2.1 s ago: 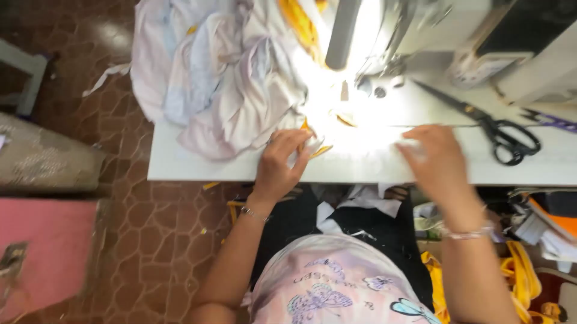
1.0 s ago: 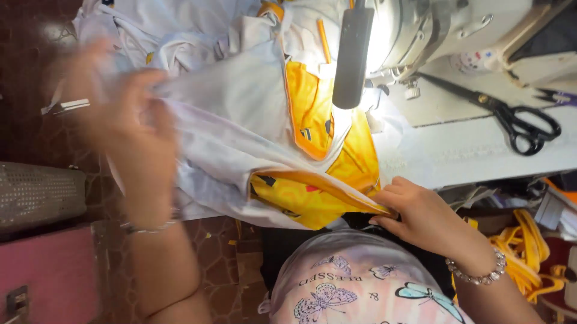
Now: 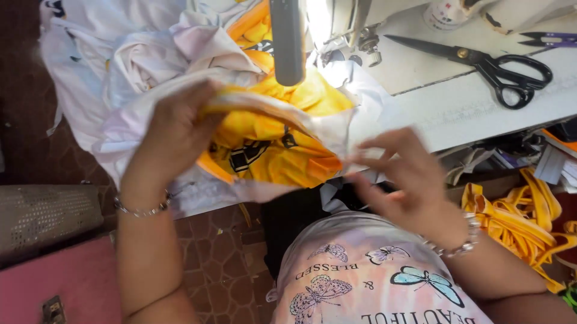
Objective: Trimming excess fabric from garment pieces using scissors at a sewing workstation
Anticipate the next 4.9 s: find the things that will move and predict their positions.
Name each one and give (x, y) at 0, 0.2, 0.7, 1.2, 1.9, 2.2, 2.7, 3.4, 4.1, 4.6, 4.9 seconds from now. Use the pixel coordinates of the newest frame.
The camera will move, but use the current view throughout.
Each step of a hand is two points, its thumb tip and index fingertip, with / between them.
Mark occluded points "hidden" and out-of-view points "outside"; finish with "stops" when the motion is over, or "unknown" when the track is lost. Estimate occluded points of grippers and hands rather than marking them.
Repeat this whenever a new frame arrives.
white and yellow jersey: (257, 135) (241, 133) (243, 134) (219, 144) (239, 132) (236, 128) (237, 132) (229, 119) (233, 113) (233, 117) (233, 122)
white fabric strip: (379, 99) (379, 99) (379, 99) (379, 99) (379, 99) (379, 99) (366, 87) (366, 80) (329, 106) (330, 110) (334, 108)
left hand: (228, 110)/(230, 103) (215, 95)/(214, 75) (282, 151)/(276, 151) (297, 129)/(297, 127) (320, 111)/(315, 98) (329, 103)/(319, 91) (319, 135)/(330, 112) (315, 116)/(326, 94) (313, 115)/(322, 100) (316, 110)/(326, 93) (308, 106)/(300, 107)
right hand: (350, 177)/(353, 161) (283, 204)/(270, 175) (310, 240)/(320, 230) (303, 175)/(311, 170) (343, 151)/(346, 166) (341, 146)/(339, 131) (341, 132)/(338, 125) (362, 88)/(365, 84) (330, 106)/(327, 104) (329, 112)/(333, 110) (334, 105)/(336, 107)

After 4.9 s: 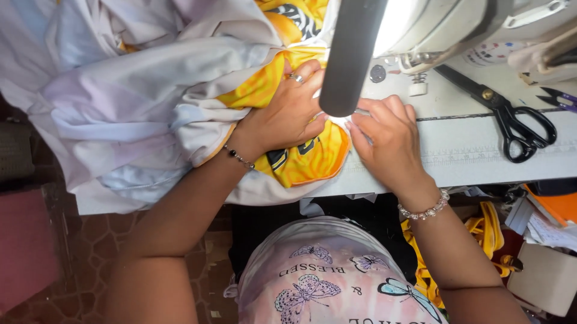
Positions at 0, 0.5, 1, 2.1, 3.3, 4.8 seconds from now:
white and yellow jersey: (230, 112) (218, 110) (214, 132) (257, 138) (230, 135) (225, 135)
white fabric strip: (347, 121) (367, 97) (454, 162) (374, 118) stops
left hand: (322, 114)/(311, 113) (325, 111)/(341, 84) (237, 205)/(243, 211) (350, 186)/(358, 188) (341, 109)/(335, 113) (333, 155)/(347, 151)
right hand: (352, 122)/(353, 125) (366, 109)/(359, 103) (500, 207)/(500, 185) (370, 194)/(383, 162) (367, 165)/(367, 155) (364, 143)/(355, 138)

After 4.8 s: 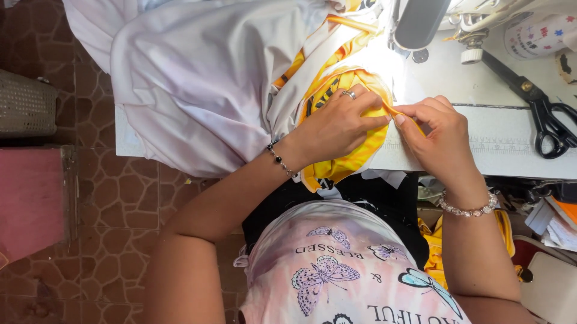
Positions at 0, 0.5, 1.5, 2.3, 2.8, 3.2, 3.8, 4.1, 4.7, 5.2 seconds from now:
white and yellow jersey: (266, 95) (260, 89) (275, 80) (276, 81) (271, 71) (271, 75) (272, 68) (269, 64) (278, 59) (276, 57)
white fabric strip: (402, 95) (402, 95) (402, 95) (419, 108) (383, 112) (387, 99) (421, 85) (394, 105) (389, 103) (388, 102)
left hand: (368, 126)/(382, 122) (364, 126)/(381, 126) (378, 90)/(379, 97) (374, 139)/(393, 107) (366, 136)/(385, 110) (366, 135)/(387, 108) (369, 106)/(373, 92) (369, 110)/(391, 90) (366, 110)/(376, 94) (363, 109)/(389, 89)
right hand: (400, 117)/(391, 111) (395, 121)/(390, 119) (405, 136)/(395, 126) (429, 110)/(432, 106) (389, 131)/(386, 125) (398, 119)/(398, 118) (423, 89)/(421, 85) (389, 125)/(399, 114) (392, 117)/(402, 135) (393, 116)/(393, 108)

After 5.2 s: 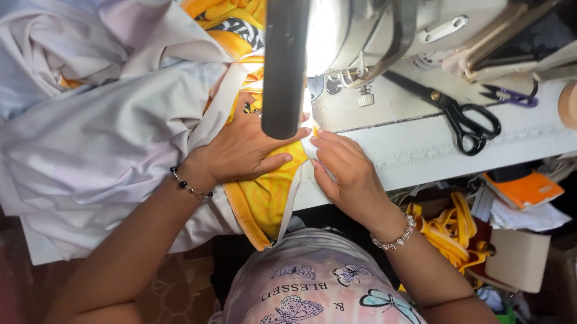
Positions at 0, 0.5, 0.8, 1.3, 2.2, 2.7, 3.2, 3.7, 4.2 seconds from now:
white and yellow jersey: (185, 126) (185, 122) (183, 126) (185, 133) (181, 128) (178, 134) (178, 142) (184, 147) (184, 146)
white fabric strip: (310, 144) (311, 138) (324, 137) (334, 119) (305, 152) (301, 140) (390, 158) (348, 153) (343, 153)
left hand: (289, 155)/(309, 130) (291, 137)/(300, 119) (293, 128)/(302, 107) (289, 132)/(301, 116) (280, 141)/(303, 120) (285, 131)/(293, 113) (281, 234)/(279, 207) (296, 185)/(287, 155) (308, 174)/(316, 142)
right hand: (315, 161)/(313, 153) (308, 134)/(308, 138) (313, 123)/(308, 125) (332, 117)/(326, 113) (304, 165)/(300, 160) (298, 149)/(303, 150) (415, 192)/(421, 154) (341, 225)/(322, 213) (353, 161)/(357, 148)

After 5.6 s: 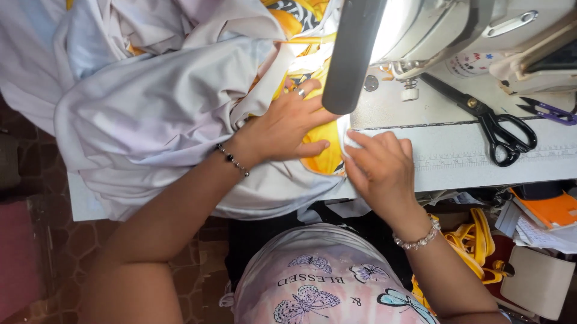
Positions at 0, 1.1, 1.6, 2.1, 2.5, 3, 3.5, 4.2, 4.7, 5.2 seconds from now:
white and yellow jersey: (216, 117) (216, 112) (215, 115) (210, 114) (211, 130) (220, 128) (220, 120) (217, 118) (217, 114) (212, 113)
white fabric strip: (347, 135) (359, 148) (343, 140) (381, 145) (406, 126) (406, 126) (406, 126) (410, 116) (411, 137) (383, 143)
left hand: (331, 142)/(338, 118) (328, 144)/(339, 133) (324, 146)/(337, 130) (332, 131)/(320, 132) (337, 139)/(341, 141) (337, 138)/(343, 129) (329, 147)/(345, 154) (345, 181)/(345, 154) (346, 184)/(354, 152) (342, 178)/(350, 154)
right hand: (344, 154)/(346, 153) (355, 167)/(357, 166) (344, 163)/(347, 164) (389, 139)/(386, 111) (423, 138)/(424, 125) (353, 140)/(349, 128) (367, 147)/(367, 150) (397, 120)/(407, 106) (376, 151)/(384, 138) (356, 165)/(360, 159)

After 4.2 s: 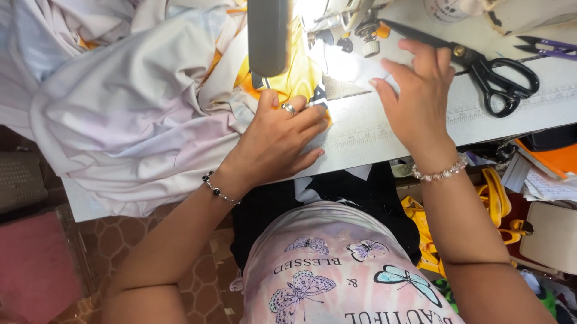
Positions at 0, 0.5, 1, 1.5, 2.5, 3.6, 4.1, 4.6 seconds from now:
white and yellow jersey: (180, 103) (178, 99) (175, 99) (170, 103) (163, 98) (155, 98) stops
white fabric strip: (365, 70) (357, 91) (332, 103) (306, 104) (312, 92) (319, 59) (298, 82) (300, 88)
left hand: (323, 152)/(318, 124) (322, 154)/(328, 121) (319, 150)/(326, 124) (304, 144)/(312, 128) (286, 98)/(313, 88) (292, 65)/(301, 74) (297, 71)/(304, 80) (287, 68)/(312, 65)
right hand: (374, 81)/(383, 65) (351, 117)/(360, 103) (332, 135)/(338, 128) (324, 134)/(323, 130) (324, 114)/(326, 115) (343, 81)/(340, 83) (321, 99)/(316, 92) (327, 103)/(322, 103)

